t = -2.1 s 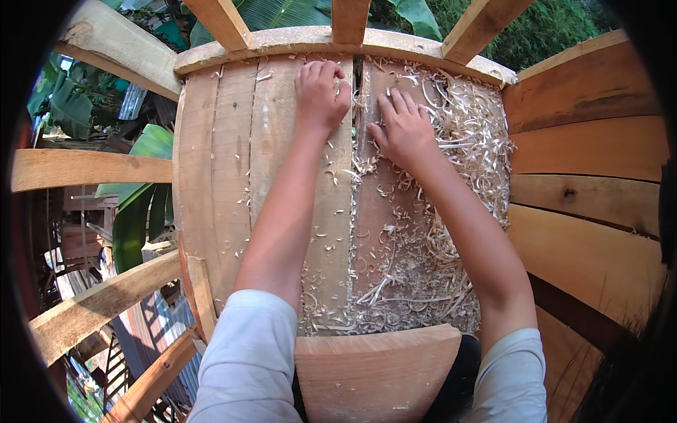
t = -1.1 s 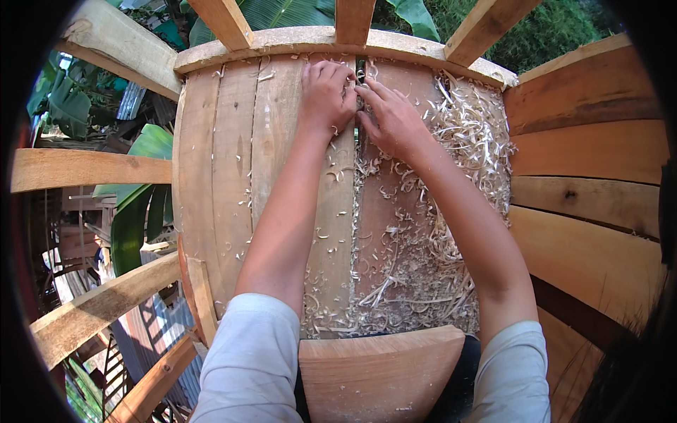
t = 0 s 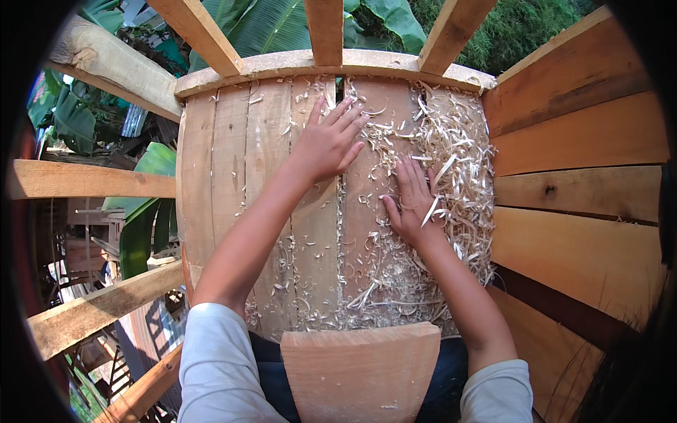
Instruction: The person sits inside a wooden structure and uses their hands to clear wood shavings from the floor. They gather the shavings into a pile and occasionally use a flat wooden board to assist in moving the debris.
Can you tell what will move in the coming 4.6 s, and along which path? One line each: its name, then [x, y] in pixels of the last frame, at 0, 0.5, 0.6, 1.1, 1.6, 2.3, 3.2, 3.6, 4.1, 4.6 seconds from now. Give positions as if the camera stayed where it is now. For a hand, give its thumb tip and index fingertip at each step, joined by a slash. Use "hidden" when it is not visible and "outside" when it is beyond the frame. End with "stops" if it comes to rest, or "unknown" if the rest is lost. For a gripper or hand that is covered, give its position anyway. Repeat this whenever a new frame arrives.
loose wood shavings: [330, 92] [321, 93] [321, 93] [314, 81] [319, 93] [320, 85] [345, 92] [349, 94] [355, 89] [343, 94]
left hand: [359, 147]/[361, 118] [319, 144]/[286, 123] [331, 147]/[298, 124] [339, 103]/[318, 80] [321, 101]/[298, 80] [322, 98]/[312, 76] [345, 108]/[337, 84] [349, 109]/[338, 85] [360, 111]/[359, 89] [347, 109]/[337, 86]

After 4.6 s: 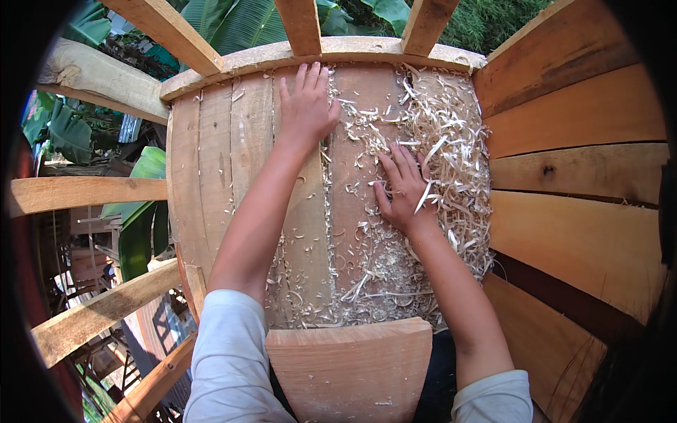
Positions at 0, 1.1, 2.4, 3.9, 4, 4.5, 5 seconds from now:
left hand: [336, 98]/[325, 75] [349, 91]/[319, 76] [347, 112]/[337, 85] [345, 103]/[321, 74] [343, 97]/[321, 69] [335, 99]/[327, 83] [333, 84]/[323, 56]

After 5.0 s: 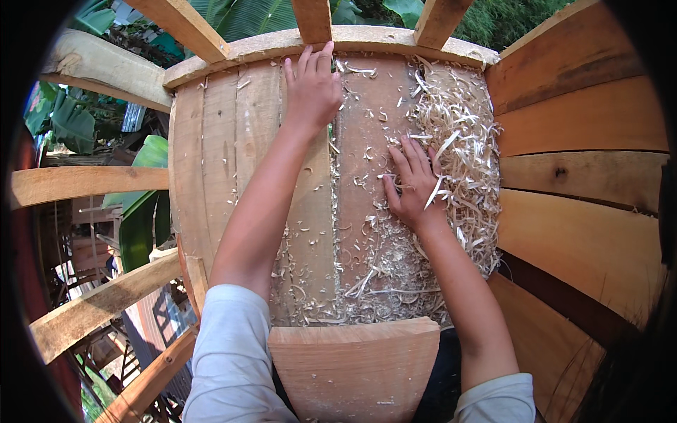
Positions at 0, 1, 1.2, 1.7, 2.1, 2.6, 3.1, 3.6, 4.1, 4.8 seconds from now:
loose wood shavings: [341, 67] [342, 70] [342, 68] [355, 72] [347, 79] hidden hidden hidden hidden hidden
left hand: [340, 73]/[330, 45] [341, 92]/[331, 65] [336, 98]/[325, 69] [314, 168]/[306, 138] [318, 165]/[309, 135] stops
right hand: [388, 176]/[395, 147] [389, 176]/[396, 147] [390, 175]/[395, 145] [371, 82]/[371, 74] [345, 62]/[347, 62] [336, 96]/[334, 65] [341, 111]/[338, 91] [332, 108]/[336, 102] [358, 82]/[355, 85] [362, 78]/[341, 61]

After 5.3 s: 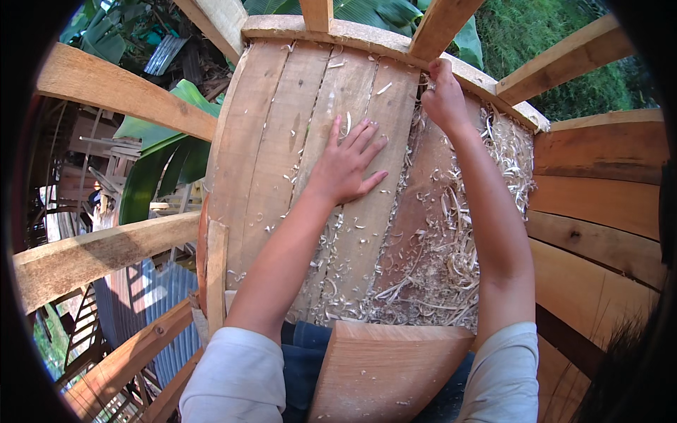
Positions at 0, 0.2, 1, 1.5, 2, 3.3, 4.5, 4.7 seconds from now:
clump of curly wood shavings: [395, 289] [395, 289] [395, 289] [398, 280] [408, 299] [422, 145] [426, 95] [425, 92]
right hand: [429, 88]/[433, 65] [427, 97]/[420, 72] [428, 243]/[441, 209] [411, 262]/[415, 249] [410, 301]/[411, 299] [427, 164]/[424, 160] [435, 106]/[440, 83] [432, 105]/[439, 80]

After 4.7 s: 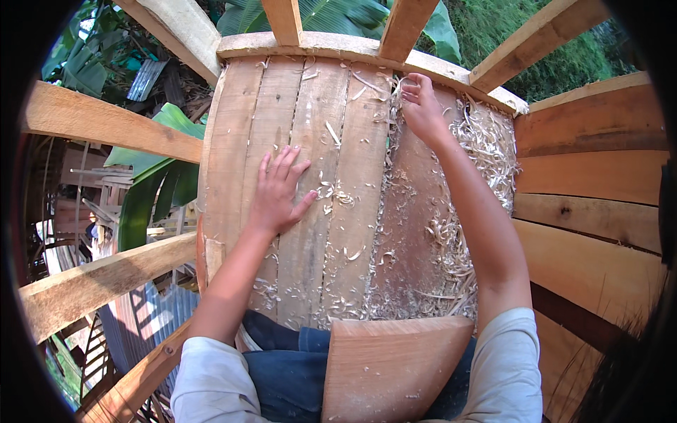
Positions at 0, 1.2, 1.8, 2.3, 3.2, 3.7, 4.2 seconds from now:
pile of wood shavings: [489, 157] [489, 157] [461, 191] [451, 190] stops
right hand: [406, 103]/[410, 77] [398, 91]/[396, 78] [430, 195]/[431, 193] [403, 99]/[396, 88] [401, 99]/[401, 96] [395, 102]/[395, 94] [406, 106]/[394, 79]

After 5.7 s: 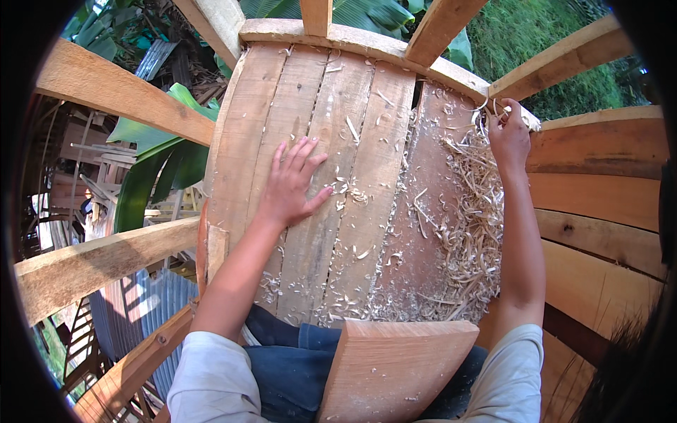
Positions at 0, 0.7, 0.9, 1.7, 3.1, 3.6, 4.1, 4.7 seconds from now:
pile of wood shavings: [478, 190] [463, 197] [461, 197] [461, 200] [489, 178] stops
right hand: [493, 118]/[501, 102] [422, 94]/[436, 78] [424, 90]/[433, 71] [421, 97]/[427, 95] [421, 137]/[425, 110] [421, 243]/[428, 209] [418, 238]/[424, 207] unknown

